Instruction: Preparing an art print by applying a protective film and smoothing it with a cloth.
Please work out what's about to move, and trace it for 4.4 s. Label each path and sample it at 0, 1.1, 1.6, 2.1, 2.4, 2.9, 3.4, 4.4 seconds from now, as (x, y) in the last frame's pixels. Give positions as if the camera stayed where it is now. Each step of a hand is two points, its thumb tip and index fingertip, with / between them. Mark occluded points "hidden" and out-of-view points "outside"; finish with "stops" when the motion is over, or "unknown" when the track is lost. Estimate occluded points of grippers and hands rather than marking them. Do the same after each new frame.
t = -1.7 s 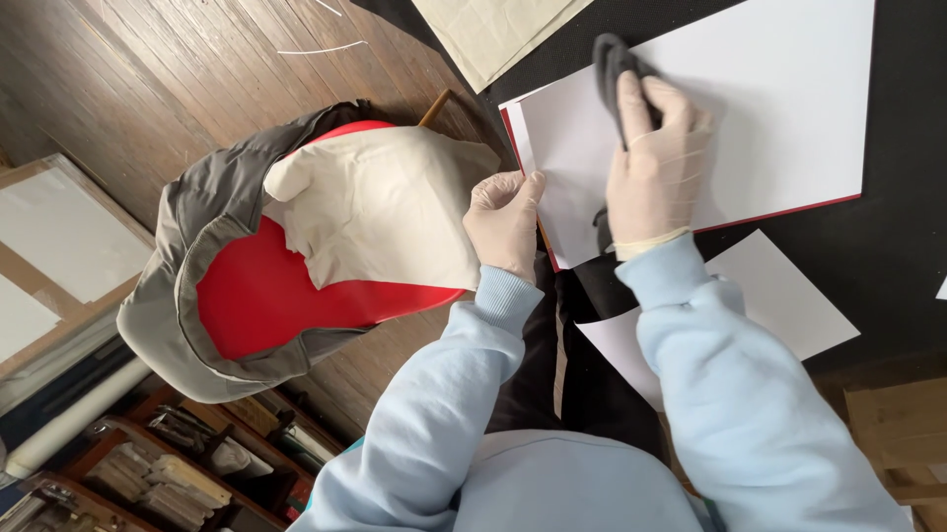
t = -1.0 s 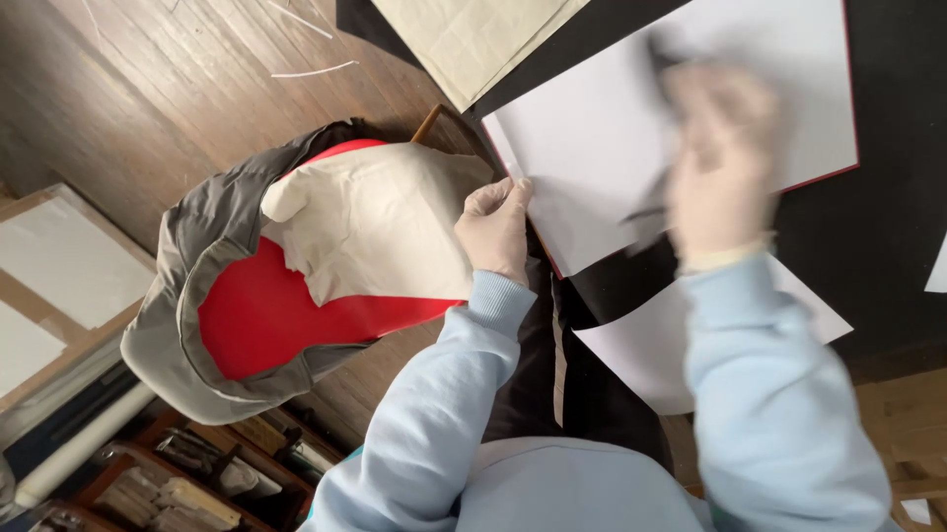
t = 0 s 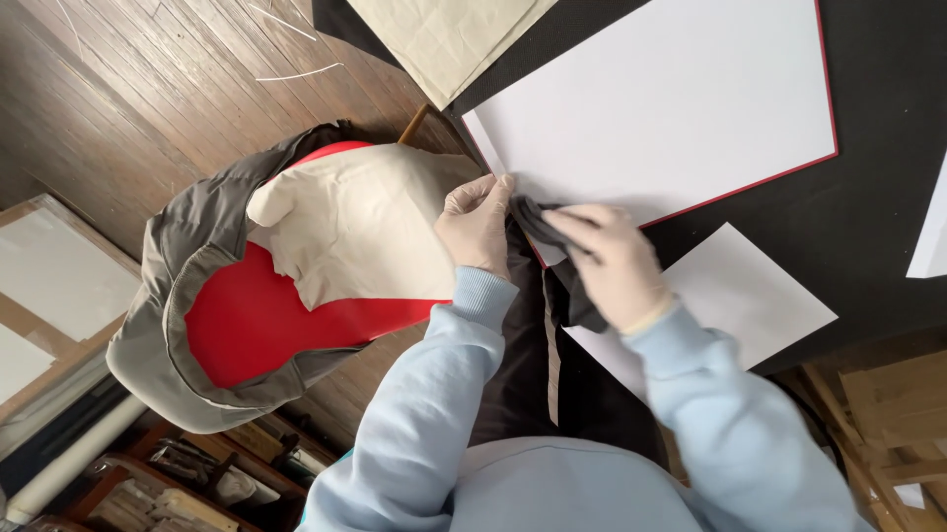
dark gray cloth: (547, 229) (737, 244) (785, 206) (625, 156) (556, 203) (553, 254) (559, 125) (642, 97)
left hand: (504, 178)/(493, 181) (504, 176)/(492, 176) (505, 176)/(492, 177) (507, 176)/(496, 178) (503, 176)/(491, 176) (502, 179)/(488, 180) (505, 177)/(485, 181) (518, 201)/(488, 179)
right hand: (578, 238)/(556, 205) (754, 209)/(811, 113) (802, 184)/(806, 126) (631, 194)/(630, 143) (580, 234)/(556, 200) (541, 282)/(520, 271) (583, 180)/(562, 126) (650, 103)/(649, 54)

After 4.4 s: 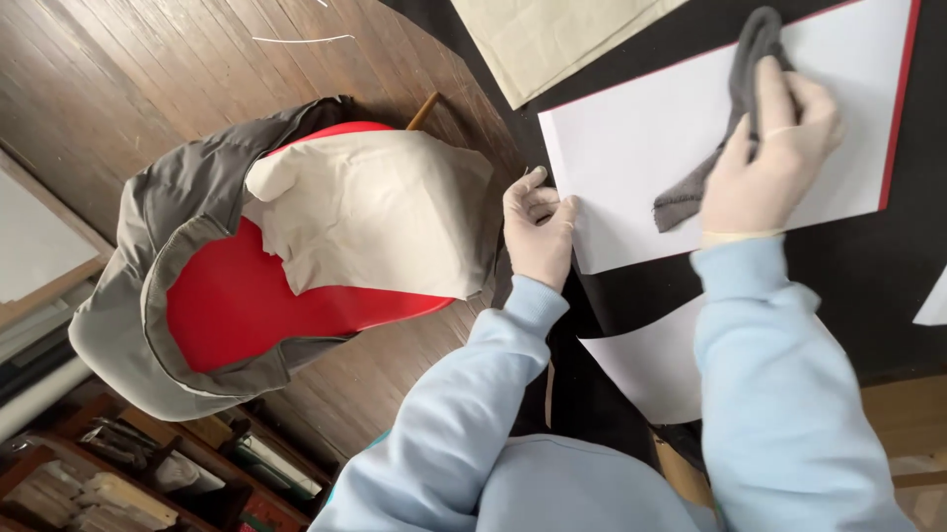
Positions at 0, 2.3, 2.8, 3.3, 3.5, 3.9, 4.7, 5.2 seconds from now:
dark gray cloth: (740, 111) hidden outside outside (818, 346) (780, 329) (891, 278) (790, 122)
folded beige paper: (547, 37) outside outside outside outside (759, 12) (813, 136) (791, 89)
orange spring clamp: hidden outside (938, 13) outside stops
left hand: (573, 200)/(542, 173) (494, 13)/(454, 12) outside (461, 34)/outside (473, 35)/outside (554, 136)/(523, 91) (624, 220)/(609, 180) (712, 168)/(719, 81)

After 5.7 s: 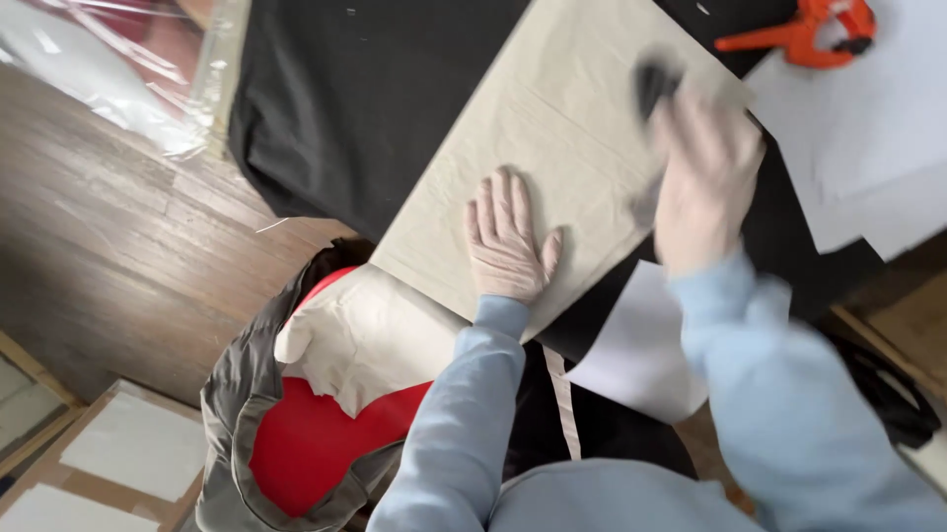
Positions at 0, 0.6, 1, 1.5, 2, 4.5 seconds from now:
dark gray cloth: (658, 96) (619, 44) (563, 18) (552, 94) (538, 109) (538, 201)
right hand: (652, 144)/(639, 123) (622, 104)/(600, 67) (548, 78)/(518, 50) (538, 150)/(503, 125) (539, 165)/(504, 152) (493, 279)/(467, 240)

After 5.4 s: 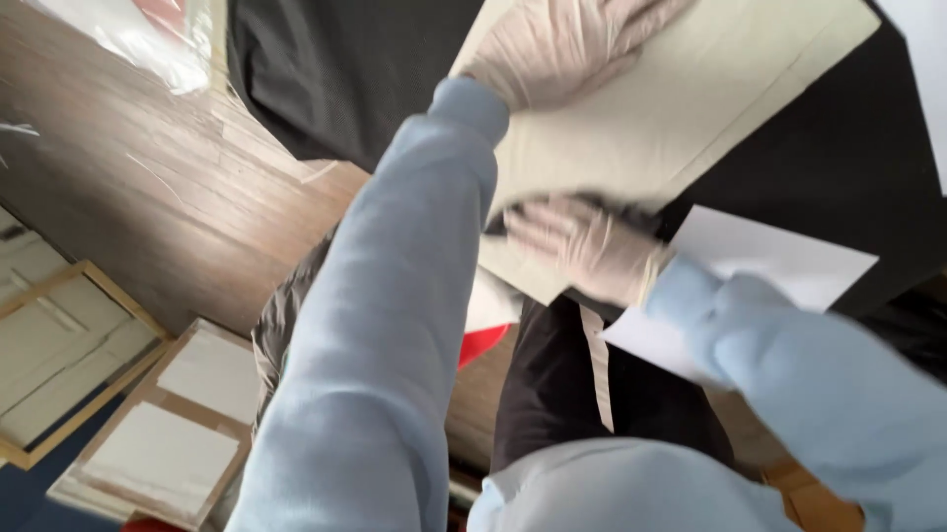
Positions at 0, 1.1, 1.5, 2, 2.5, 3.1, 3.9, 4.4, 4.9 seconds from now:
dark gray cloth: (584, 210) (622, 123) (714, 58) outside outside outside (853, 146) (856, 189) (856, 189)
folded beige paper: (651, 111) (651, 111) (651, 111) (651, 111) (651, 111) (651, 111) (472, 73) (362, 43) (362, 43)
right hand: (556, 258)/(511, 234) (593, 182)/(589, 128) (674, 120)/(680, 79) (637, 3)/outside outside outside (762, 203)/(821, 149) (667, 256)/(681, 212) (656, 235)/(658, 194)

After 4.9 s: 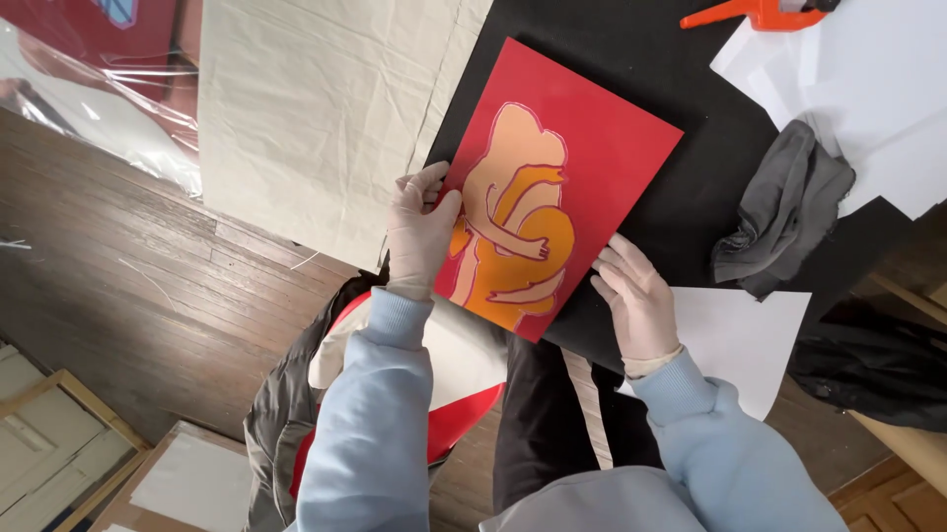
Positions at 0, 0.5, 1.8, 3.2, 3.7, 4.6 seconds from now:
red art print: (547, 189) (523, 235) (534, 291) (501, 305) (503, 276) (514, 310)
left hand: (456, 195)/(437, 161) (425, 259)/(420, 232) (440, 308)/(439, 278) (429, 303)/(425, 261) (432, 309)/(419, 271) (427, 315)/(438, 283)
right hand: (607, 267)/(606, 230) (613, 312)/(609, 279) (649, 313)/(645, 290) (632, 288)/(620, 265) (637, 286)/(630, 261) (653, 301)/(638, 269)

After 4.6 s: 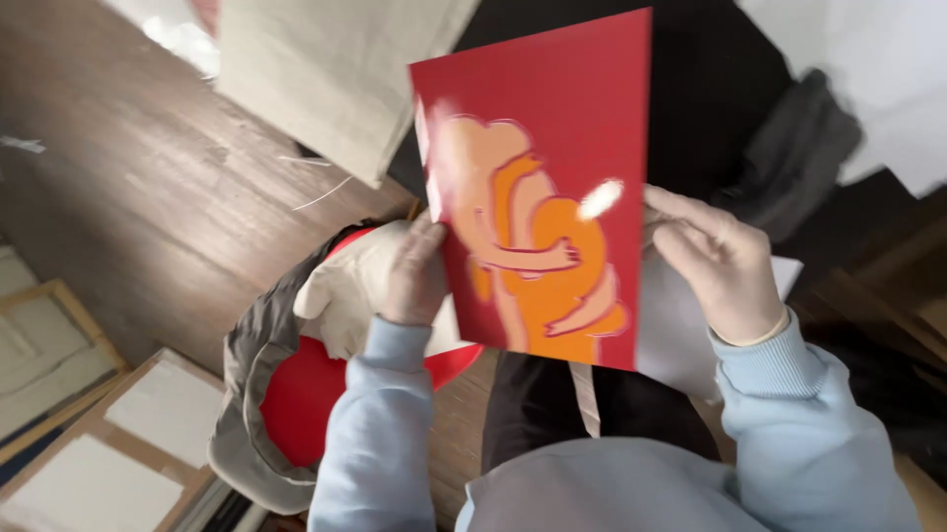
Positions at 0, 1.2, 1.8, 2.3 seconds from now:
red art print: (540, 195) (442, 191) (403, 57) outside
curled white backing sheet with grid: (684, 328) (776, 398) outside outside
left hand: (439, 232)/(454, 205) (304, 236)/(356, 189) (341, 110)/(387, 65) (278, 57)/outside
right hand: (679, 233)/(669, 197) (834, 453)/(862, 399) (407, 129)/outside (249, 60)/outside

